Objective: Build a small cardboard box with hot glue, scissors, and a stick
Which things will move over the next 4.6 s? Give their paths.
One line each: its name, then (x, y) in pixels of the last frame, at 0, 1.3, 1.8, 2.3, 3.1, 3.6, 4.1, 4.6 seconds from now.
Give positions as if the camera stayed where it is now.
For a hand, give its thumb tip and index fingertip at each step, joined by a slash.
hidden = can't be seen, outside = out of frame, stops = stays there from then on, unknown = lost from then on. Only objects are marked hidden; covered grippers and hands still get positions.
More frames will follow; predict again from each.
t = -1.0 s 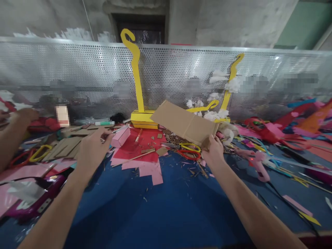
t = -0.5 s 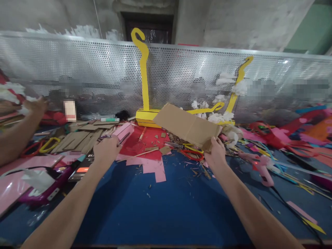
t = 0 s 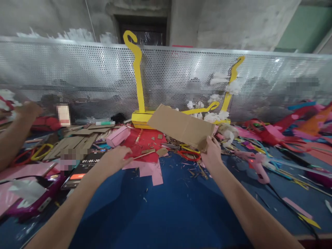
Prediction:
large brown cardboard sheet: (182, 127) (186, 126) (184, 126) (181, 129) (140, 122) stops
red and white patterned stick: (139, 136) (139, 136) (142, 133) (137, 132) (149, 137) (160, 142) (270, 188) (197, 203)
scissors with red and yellow handles: (187, 153) (187, 153) (187, 153) (187, 153) (187, 153) (187, 153) (194, 156) (169, 119)
left hand: (131, 159)/(132, 158) (123, 140)/(127, 135) (142, 137)/(140, 132) (136, 138)/(135, 133) unknown
right hand: (207, 136)/(208, 134) (209, 135)/(211, 134) (208, 135)/(209, 134) (207, 135)/(206, 133) (166, 116)/(172, 106) (185, 145)/(178, 141) (272, 212)/(263, 203) (212, 212)/(213, 224)

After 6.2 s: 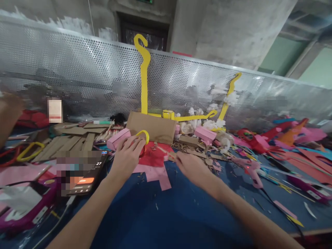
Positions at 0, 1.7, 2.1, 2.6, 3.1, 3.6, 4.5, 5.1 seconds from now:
red and white patterned stick: (167, 153) (153, 160) (134, 197) (178, 182) (191, 166) (188, 169) (181, 157) (176, 165)
scissors with red and yellow handles: (140, 142) (138, 140) (143, 145) (144, 149) (147, 158) (141, 151) stops
left hand: (139, 148)/(146, 142) (135, 147)/(144, 140) (138, 150)/(148, 144) (141, 153)/(150, 148) (144, 163)/(151, 164) (165, 162)/(164, 158) (152, 155)/(152, 158) (153, 156)/(153, 158)
right hand: (176, 159)/(178, 162) (159, 172)/(161, 168) (147, 199)/(147, 199) (177, 181)/(180, 185) (192, 165)/(195, 170) (190, 169)/(193, 174) (184, 161)/(185, 163) (179, 166)/(181, 167)

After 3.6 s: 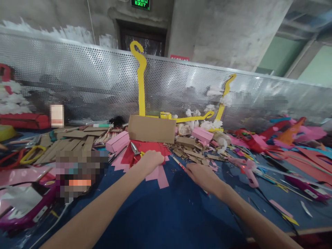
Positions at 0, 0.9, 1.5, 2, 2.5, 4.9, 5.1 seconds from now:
red and white patterned stick: (184, 169) (177, 157) (173, 165) (181, 182) (181, 182) (160, 151) (154, 145)
left hand: (161, 162)/(161, 158) (149, 156)/(149, 158) (150, 157)/(150, 159) (158, 160)/(158, 159) (159, 162)/(159, 162) (149, 152)/(155, 152) (149, 143)/(153, 141)
right hand: (186, 169)/(189, 173) (180, 161)/(182, 163) (174, 166)/(177, 167) (193, 155)/(193, 150) (196, 153)/(195, 148) unknown

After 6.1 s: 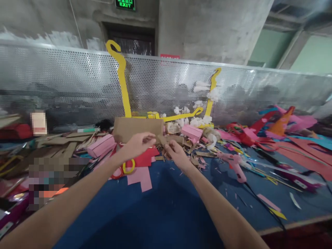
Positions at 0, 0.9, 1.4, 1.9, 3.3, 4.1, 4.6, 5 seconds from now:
scissors with red and yellow handles: (123, 166) (123, 166) (117, 162) (143, 142) (153, 165) (158, 161) (156, 165) (158, 163)
small brown cardboard piece: (162, 141) (114, 152) (102, 141) (107, 142) (131, 161) (133, 159) (129, 165) (134, 162)
left hand: (156, 140)/(157, 138) (110, 140)/(112, 143) (108, 140)/(108, 141) (110, 139)/(115, 143) (136, 159)/(135, 169) (135, 156)/(135, 166) (137, 164)/(141, 167) (137, 160)/(138, 169)
right hand: (165, 144)/(166, 147) (170, 151)/(169, 153) (118, 165)/(121, 160) (142, 143)/(145, 141) (153, 175)/(156, 170) (155, 171)/(162, 165) (155, 173)/(160, 166) (155, 171)/(167, 171)

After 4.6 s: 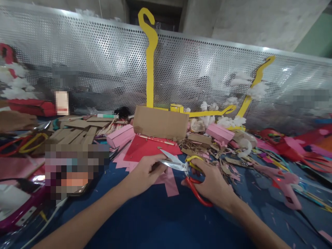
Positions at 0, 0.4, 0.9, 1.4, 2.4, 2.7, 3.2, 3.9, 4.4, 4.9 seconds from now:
scissors with red and yellow handles: (186, 168) (190, 168) (188, 166) (193, 165) (191, 164) (190, 168) (190, 166) (190, 165) (194, 164) (192, 167)
small brown cardboard piece: (158, 165) (164, 163) (161, 160) (165, 160) (164, 157) (163, 160) (160, 161) (163, 158) (168, 158) (166, 159)
left hand: (168, 165)/(172, 169) (169, 162)/(168, 171) (168, 161)/(170, 160) (170, 161)/(171, 166) (168, 159)/(169, 163) (171, 163)/(174, 165) (169, 163)/(171, 164) (169, 160)/(170, 162) (169, 161)/(167, 168) (168, 160)/(171, 162)
right hand: (185, 178)/(190, 171) (185, 175)/(201, 178) (184, 177)/(189, 169) (185, 172)/(200, 176) (186, 172)/(195, 169) (184, 174)/(199, 176) (186, 173)/(192, 167) (184, 173)/(194, 171) (185, 170)/(203, 175) (185, 171)/(200, 175)

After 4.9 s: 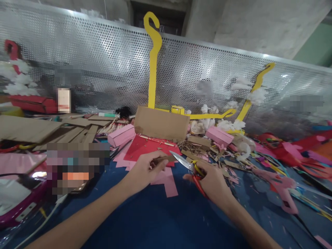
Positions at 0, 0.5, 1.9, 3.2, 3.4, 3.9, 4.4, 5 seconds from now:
small brown cardboard piece: (166, 160) (164, 159) (161, 160) (160, 159) (160, 160) (159, 159) (159, 160) (164, 158)
right hand: (185, 172)/(199, 176) (185, 173)/(198, 175) (184, 173)/(193, 169) (184, 173)/(194, 171) (183, 174)/(193, 172) (183, 174)/(192, 171) (184, 174)/(192, 171) (186, 170)/(203, 178)

